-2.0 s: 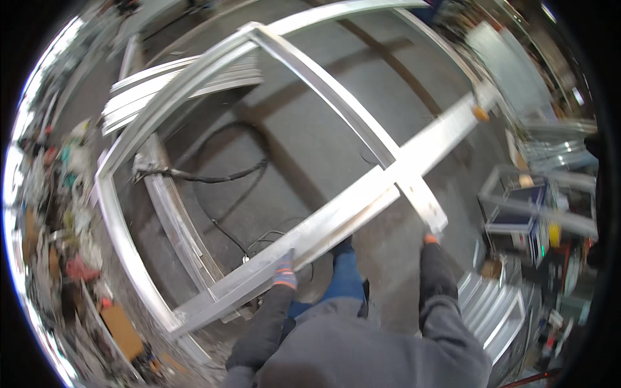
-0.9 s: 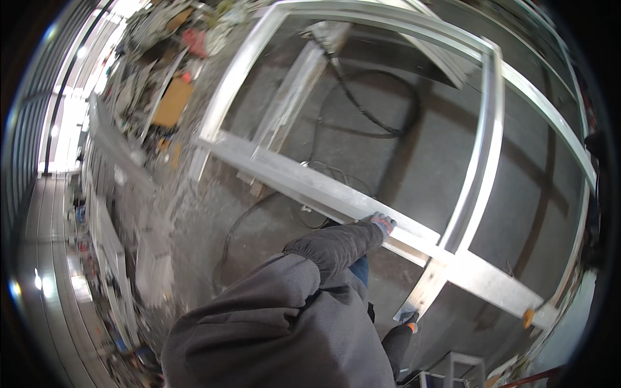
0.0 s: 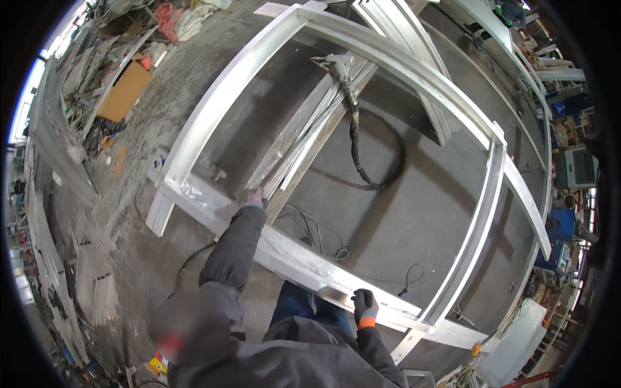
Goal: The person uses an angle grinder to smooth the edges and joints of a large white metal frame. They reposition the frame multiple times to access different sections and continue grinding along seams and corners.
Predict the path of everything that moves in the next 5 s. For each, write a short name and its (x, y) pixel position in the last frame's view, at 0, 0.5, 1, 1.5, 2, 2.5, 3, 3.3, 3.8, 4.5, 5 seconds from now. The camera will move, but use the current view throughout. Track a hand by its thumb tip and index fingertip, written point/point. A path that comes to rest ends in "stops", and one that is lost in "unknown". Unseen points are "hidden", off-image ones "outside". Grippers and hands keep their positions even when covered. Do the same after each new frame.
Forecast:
long thin aluminum strip: (307, 147) (307, 147) (307, 147) (301, 158) (319, 173) (320, 180) (363, 195) (327, 169) (312, 208) (281, 192) (243, 110)
left hand: (264, 200)/(258, 187) (266, 205)/(265, 192) (236, 218)/(235, 208) (252, 227)/(250, 217) (290, 239)/(287, 233) (299, 230)/(296, 227) (368, 241)/(367, 240) (308, 233)/(308, 232) (291, 287)/(290, 290) (263, 323)/(258, 317) (222, 172)/(216, 167)
right hand: (359, 293)/(357, 291) (342, 285)/(341, 285) (333, 273)/(332, 274) (314, 284)/(311, 271) (310, 285)/(311, 272) (305, 285)/(307, 274) (292, 284)/(292, 282) (320, 298)/(321, 287) (318, 234)/(307, 237) (260, 254)/(261, 255) (315, 237)/(313, 242)

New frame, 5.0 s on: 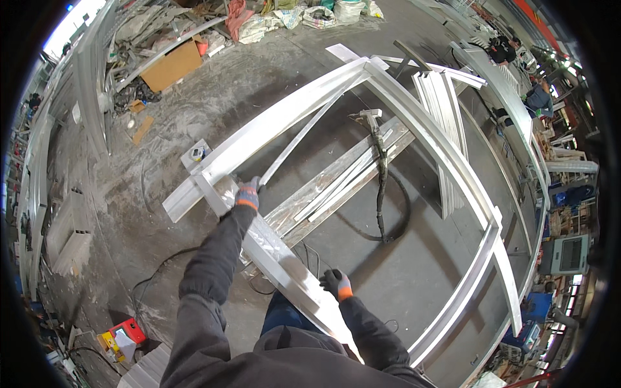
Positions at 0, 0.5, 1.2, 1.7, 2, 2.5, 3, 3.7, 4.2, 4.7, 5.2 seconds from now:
long thin aluminum strip: (299, 138) (266, 134) hidden hidden hidden hidden hidden hidden hidden hidden hidden
thin aluminum strip: (347, 180) (347, 180) (347, 180) (347, 180) (353, 173) (354, 172) (352, 213) (432, 330) (464, 309) (458, 304) (466, 320)
thin aluminum strip: (338, 180) (338, 180) (338, 180) (338, 180) (347, 172) (349, 172) (343, 215) (422, 324) (416, 321) (417, 313) (393, 305)
short thin aluminum strip: (324, 194) (324, 194) (324, 194) (324, 194) (336, 179) (340, 179) (326, 222) (409, 316) (403, 315) (395, 315) (377, 304)
left hand: (263, 187)/(258, 179) (249, 157)/(246, 145) (275, 192)/(274, 181) (316, 206)/(315, 199) (310, 201)/(306, 195) (318, 210)/(314, 202) (287, 265)/(284, 267) (348, 333)/(347, 326) (347, 336)/(346, 330) (347, 340)/(344, 337) (333, 325)/(328, 320)
right hand: (327, 270)/(323, 274) (332, 286)/(330, 289) (326, 291)/(323, 294) (327, 299)/(323, 300) (330, 302)/(326, 303) (329, 302)/(324, 303) (331, 282)/(320, 283) (390, 318)/(388, 314) (420, 329)/(423, 329) (421, 330)/(429, 326) (449, 336)/(451, 334)

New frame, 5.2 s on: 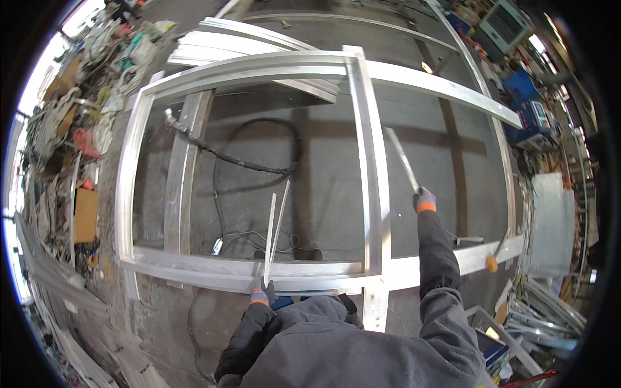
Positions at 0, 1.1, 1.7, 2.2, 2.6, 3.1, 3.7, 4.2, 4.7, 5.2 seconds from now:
thin aluminum strip: (406, 167) (362, 107) (359, 110) (358, 109) (359, 108) (359, 130) hidden hidden hidden hidden
thin aluminum strip: (278, 230) (275, 229) (276, 214) (277, 210) (280, 211) (300, 182) (372, 211) (365, 205) (366, 203) (370, 200)
short thin aluminum strip: (270, 240) (263, 244) (262, 235) (264, 232) (267, 231) (280, 207) (294, 223) (271, 224) (294, 249) (295, 255)
left hand: (273, 282)/(270, 281) (269, 293)/(265, 290) (271, 288)/(269, 287) (275, 284)/(270, 284) (275, 286)/(271, 284) (289, 261)/(289, 261) (294, 269)/(294, 266) (277, 272)/(277, 268) (277, 290)/(276, 281) (279, 291)/(278, 281)
right hand: (415, 195)/(418, 191) (369, 142)/(368, 129) (361, 150)/(368, 140) (362, 154)/(367, 142) (362, 148)/(368, 138) (330, 188)/(330, 187) (371, 234)/(374, 230) (374, 217)/(378, 213) (373, 220)/(377, 212) (370, 231)/(374, 215)

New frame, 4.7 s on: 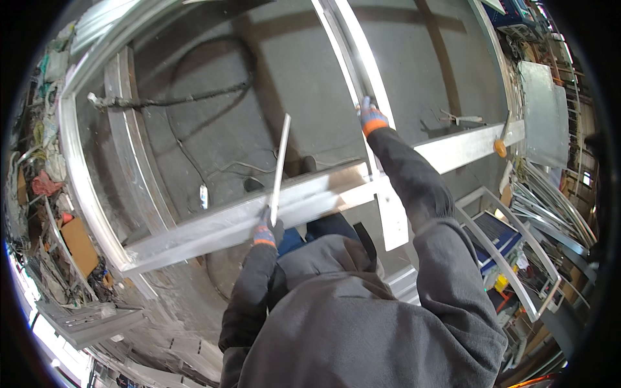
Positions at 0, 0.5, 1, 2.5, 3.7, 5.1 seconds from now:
thin aluminum strip: (357, 92) (366, 86) (368, 78) (355, 53) stops
short thin aluminum strip: (279, 171) (282, 177) (284, 176) (294, 180) (295, 173) (293, 174)
right hand: (363, 111)/(365, 100) (362, 124)/(362, 104) (358, 114)/(361, 93) (381, 120)/(385, 111) (370, 116)/(374, 103) (321, 76)/(322, 62)

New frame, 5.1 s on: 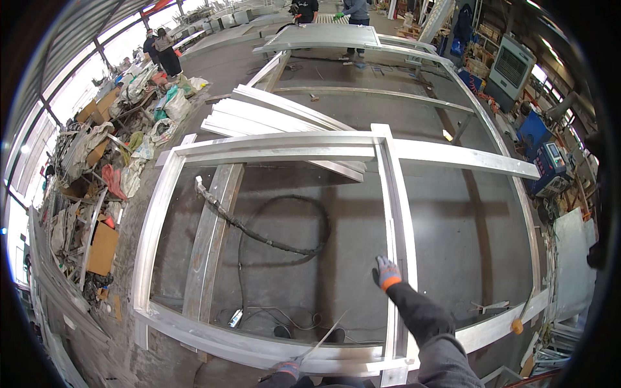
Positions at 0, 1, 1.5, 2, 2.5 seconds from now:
short thin aluminum strip: (324, 338) (348, 256) (389, 200) (355, 211) (253, 357)
left hand: (302, 368)/(301, 357) (325, 344)/(319, 335) (303, 374)/(294, 358) (306, 370)/(298, 357) (259, 372)/(264, 369)
right hand: (374, 271)/(378, 259) (352, 304)/(353, 304) (385, 222)/(385, 223) (367, 257)/(368, 256) outside/(302, 383)

